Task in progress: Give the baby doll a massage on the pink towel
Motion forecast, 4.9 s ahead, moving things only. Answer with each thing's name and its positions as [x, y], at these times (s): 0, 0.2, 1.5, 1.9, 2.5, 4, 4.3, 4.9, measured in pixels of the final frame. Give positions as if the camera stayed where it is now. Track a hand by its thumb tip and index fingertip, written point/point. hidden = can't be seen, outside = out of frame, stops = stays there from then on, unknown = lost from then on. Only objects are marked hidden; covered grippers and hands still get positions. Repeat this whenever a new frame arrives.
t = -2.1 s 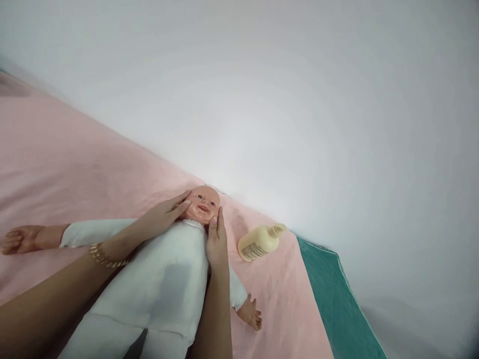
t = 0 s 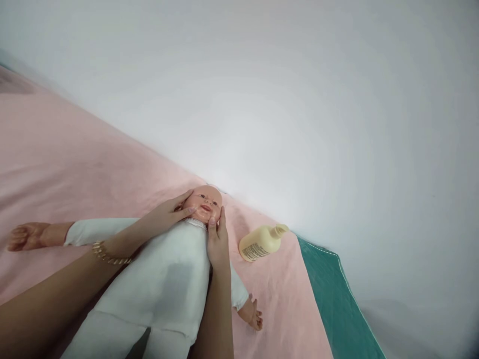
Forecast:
left hand: [199, 203]/[199, 189] [195, 197]/[199, 190] [195, 203]/[195, 189] [195, 197]/[189, 185] [272, 220]/[258, 224] [252, 241]/[260, 214] [181, 288]/[194, 231] [174, 265]/[192, 217]
right hand: [214, 213]/[223, 205] [221, 214]/[219, 203] [220, 215]/[223, 205] [231, 220]/[229, 207] unknown

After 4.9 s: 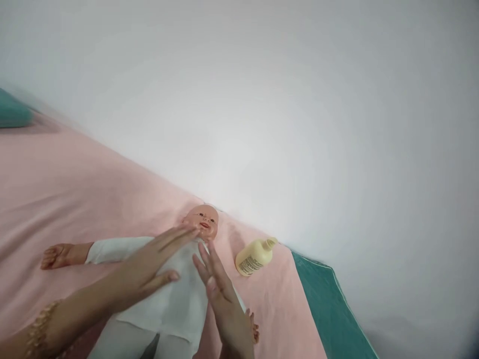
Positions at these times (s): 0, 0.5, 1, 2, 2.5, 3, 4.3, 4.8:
baby doll in white outfit: [174, 291] [163, 284] [171, 282] stops
left hand: [181, 273]/[196, 231] [178, 248]/[186, 231] [173, 316]/[196, 292] [136, 322]/[167, 246] [145, 312]/[171, 245] [175, 323]/[198, 317] [144, 317]/[172, 245] unknown
right hand: [207, 271]/[208, 237] [161, 281]/[181, 247] [175, 310]/[203, 254] [144, 338]/[146, 287] [176, 301]/[200, 251] [183, 322]/[207, 256] [164, 289]/[184, 247] [184, 323]/[209, 259]

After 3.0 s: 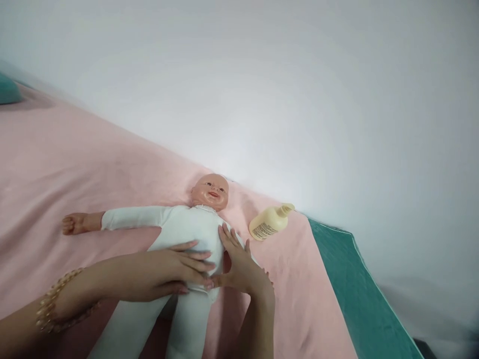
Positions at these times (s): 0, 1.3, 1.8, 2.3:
left hand: [192, 282]/[214, 278] [168, 274]/[185, 215] unknown
right hand: [201, 281]/[220, 225] [178, 253]/[195, 217] [202, 282]/[223, 227] [203, 284]/[223, 227]

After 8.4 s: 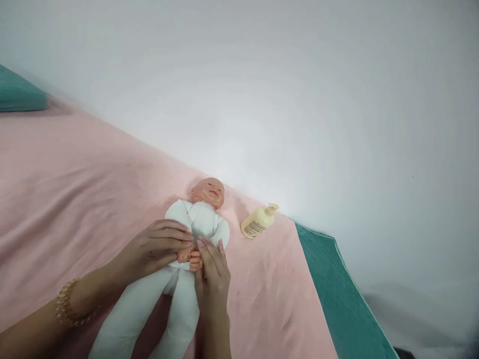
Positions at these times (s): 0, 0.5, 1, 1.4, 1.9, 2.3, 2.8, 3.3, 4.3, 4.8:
right hand: [204, 259]/[200, 241] [262, 252]/[260, 249] [261, 254]/[262, 249] [219, 253]/[227, 237] [203, 257]/[195, 241] [212, 255]/[214, 240] [260, 254]/[258, 252] [256, 250]/[261, 243] [205, 259]/[200, 241] [260, 251]/[260, 247]

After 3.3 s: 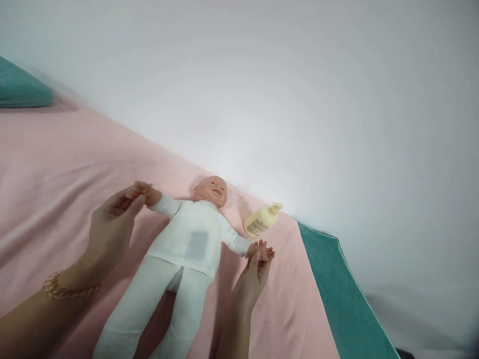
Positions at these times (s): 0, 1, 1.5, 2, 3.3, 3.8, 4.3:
left hand: [140, 198]/[153, 190] [183, 246]/[197, 243] [124, 194]/[133, 182] [128, 191]/[136, 186] [181, 238]/[195, 234] unknown
right hand: [259, 249]/[264, 242] [208, 257]/[203, 239] [262, 250]/[263, 246] [263, 253]/[263, 250] [211, 253]/[213, 238] [263, 251]/[263, 246] [262, 249]/[263, 242]

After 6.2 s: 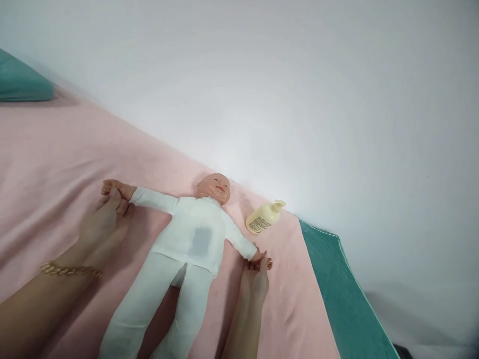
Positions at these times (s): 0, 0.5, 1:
right hand: [236, 212]/[242, 208] [229, 249]/[240, 236] [209, 252]/[205, 239]

